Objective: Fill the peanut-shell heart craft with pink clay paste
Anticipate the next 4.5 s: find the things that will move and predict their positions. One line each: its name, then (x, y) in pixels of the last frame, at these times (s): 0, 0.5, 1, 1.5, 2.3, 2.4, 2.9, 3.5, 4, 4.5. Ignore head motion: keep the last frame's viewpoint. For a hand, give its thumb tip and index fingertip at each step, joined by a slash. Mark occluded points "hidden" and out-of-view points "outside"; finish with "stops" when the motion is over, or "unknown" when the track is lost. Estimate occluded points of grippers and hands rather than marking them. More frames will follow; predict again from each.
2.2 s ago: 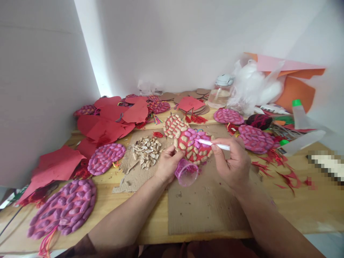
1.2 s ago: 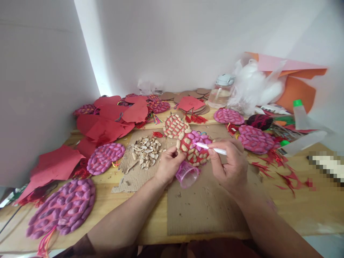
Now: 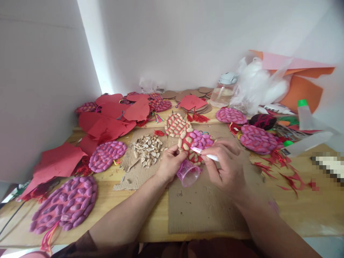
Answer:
red peanut-shell heart craft: (196, 146) (196, 146) (196, 146) (196, 146) (196, 145) (193, 142) (185, 134) (189, 137) (189, 138) (191, 141)
small clear cup of pink paste: (189, 173) (189, 173) (189, 172) (189, 172) (188, 171) (187, 168) (183, 162) (185, 164) (185, 165) (187, 167)
white pen-shaped applicator: (205, 154) (211, 150) (210, 150) (213, 148) (214, 148) (218, 147) (192, 164) (190, 168) (211, 157) (207, 139)
left hand: (191, 152)/(189, 150) (192, 151)/(189, 149) (192, 150)/(189, 148) (192, 151)/(188, 148) (191, 150)/(187, 147) (188, 147)/(184, 144) (182, 142)/(177, 142) (185, 144)/(182, 143) (184, 145)/(182, 144) (187, 146)/(185, 144)
right hand: (207, 153)/(205, 154) (210, 152)/(208, 152) (211, 150)/(210, 149) (212, 149)/(211, 148) (213, 150)/(213, 148) (217, 150)/(218, 146) (193, 166)/(188, 163) (190, 168)/(185, 166) (215, 153)/(209, 154) (204, 140)/(204, 137)

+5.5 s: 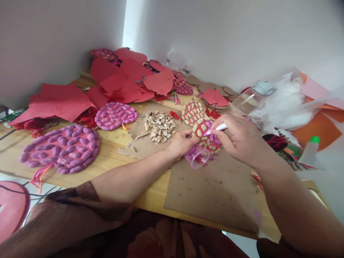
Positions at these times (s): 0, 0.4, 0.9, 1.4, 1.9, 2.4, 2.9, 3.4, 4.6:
white pen-shaped applicator: (217, 129) (214, 128) (216, 125) (222, 129) (225, 138) (219, 144) (225, 146) (229, 144) (232, 142)
right hand: (214, 129)/(213, 132) (212, 128)/(211, 130) (213, 126)/(212, 128) (220, 129)/(219, 130) (224, 139)/(224, 137) (217, 144)/(217, 144) (222, 145)/(220, 146) (227, 144)/(226, 143) (229, 143)/(229, 140)

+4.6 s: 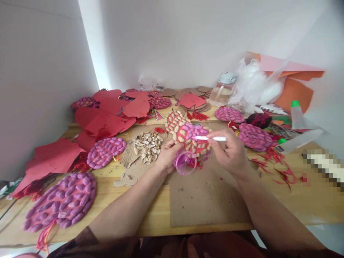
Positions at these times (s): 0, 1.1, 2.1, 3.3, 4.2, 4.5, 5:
red peanut-shell heart craft: (193, 138) (194, 139) (186, 127) (188, 129) (188, 131) (191, 135) (193, 138)
small clear cup of pink paste: (185, 162) (183, 162) (183, 155) (184, 156) (187, 157) (187, 160) (188, 163)
white pen-shaped applicator: (210, 138) (209, 138) (189, 157) (189, 159) (212, 144) (217, 138) (210, 141)
left hand: (189, 142)/(184, 141) (189, 144)/(181, 144) (182, 136)/(178, 135) (185, 139)/(179, 139) (186, 139)/(179, 140) (187, 141)/(180, 143) (189, 144)/(183, 144)
right hand: (208, 140)/(207, 137) (209, 138)/(208, 138) (189, 158)/(186, 156) (188, 160)/(185, 160) (217, 138)/(213, 140) (218, 138)/(216, 136) (209, 143)/(208, 139)

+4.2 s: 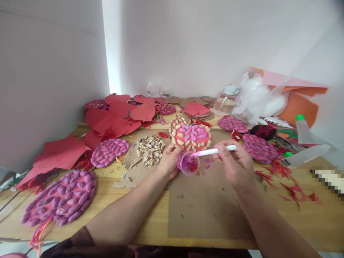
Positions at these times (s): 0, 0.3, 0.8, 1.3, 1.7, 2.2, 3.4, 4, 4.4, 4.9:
red peanut-shell heart craft: (191, 138) (194, 141) (196, 144) (196, 145) (197, 145) (197, 145) (199, 146) stops
small clear cup of pink paste: (189, 163) (189, 166) (190, 169) (189, 169) (190, 170) (190, 170) (192, 173) stops
white pen-shaped applicator: (214, 150) (220, 145) (213, 148) (211, 148) (214, 147) (212, 148) (213, 149) (214, 149) (214, 150) (221, 148)
left hand: (188, 145)/(182, 146) (190, 147)/(183, 148) (192, 149)/(186, 150) (192, 149)/(187, 148) (192, 149)/(187, 148) (193, 150)/(189, 148) (196, 153)/(192, 148) stops
right hand: (219, 145)/(216, 148) (221, 146)/(219, 143) (212, 150)/(211, 146) (212, 149)/(211, 147) (213, 150)/(212, 146) (211, 150)/(210, 147) (212, 150)/(212, 149) (214, 150)/(213, 150) (214, 151)/(213, 151) (219, 148)/(219, 147)

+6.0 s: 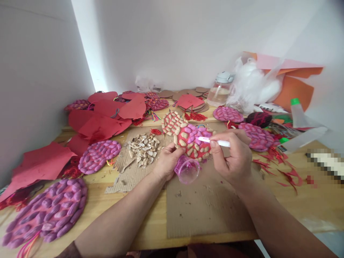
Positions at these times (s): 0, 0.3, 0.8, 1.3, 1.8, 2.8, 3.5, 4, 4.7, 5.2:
white pen-shaped applicator: (214, 141) (212, 142) (212, 142) (205, 147) (206, 146) (204, 149) (204, 147) (203, 148) stops
left hand: (190, 147)/(187, 143) (191, 147)/(188, 143) (191, 147)/(187, 143) (191, 147)/(186, 144) (190, 146)/(186, 144) (191, 148)/(185, 144) (190, 146)/(183, 144) (189, 146)/(183, 144) (188, 144)/(184, 142) (186, 139)/(183, 144)
right hand: (212, 142)/(212, 142) (211, 143)/(210, 143) (211, 143)/(209, 144) (205, 147)/(203, 147) (206, 148)/(204, 147) (203, 149)/(203, 150) (204, 146)/(205, 146) (199, 147)/(201, 147) (198, 149)/(199, 150) (199, 149)/(200, 150)

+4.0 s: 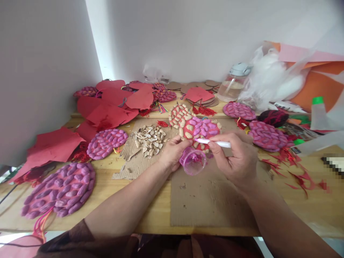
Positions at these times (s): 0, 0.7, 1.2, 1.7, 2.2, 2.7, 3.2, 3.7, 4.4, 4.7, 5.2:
red peanut-shell heart craft: (200, 133) (200, 132) (200, 132) (201, 132) (198, 131) (197, 127) (193, 121) (196, 121) (193, 124) (194, 128) (196, 130)
small clear cup of pink paste: (193, 161) (193, 159) (193, 158) (195, 159) (194, 157) (190, 154) (188, 151) (188, 152) (188, 152) (190, 154) (192, 158)
white pen-shaped applicator: (213, 143) (210, 144) (211, 144) (212, 146) (212, 144) (223, 148) (205, 154) (194, 155) (219, 149) (220, 140) (212, 141)
left hand: (197, 140)/(191, 138) (196, 138)/(192, 136) (195, 133)/(191, 138) (196, 134)/(188, 138) (195, 134)/(187, 136) (191, 131)/(182, 134) (187, 128)/(179, 130) (189, 129)/(182, 128) (188, 129)/(181, 132) (190, 131)/(182, 135) (193, 133)/(184, 137)
right hand: (209, 142)/(211, 141) (207, 143)/(208, 144) (209, 143)/(210, 145) (208, 144)/(210, 147) (208, 144)/(210, 145) (221, 148)/(222, 145) (204, 155)/(203, 155) (195, 159)/(191, 155) (221, 149)/(216, 146) (221, 141)/(218, 136) (212, 144)/(210, 140)

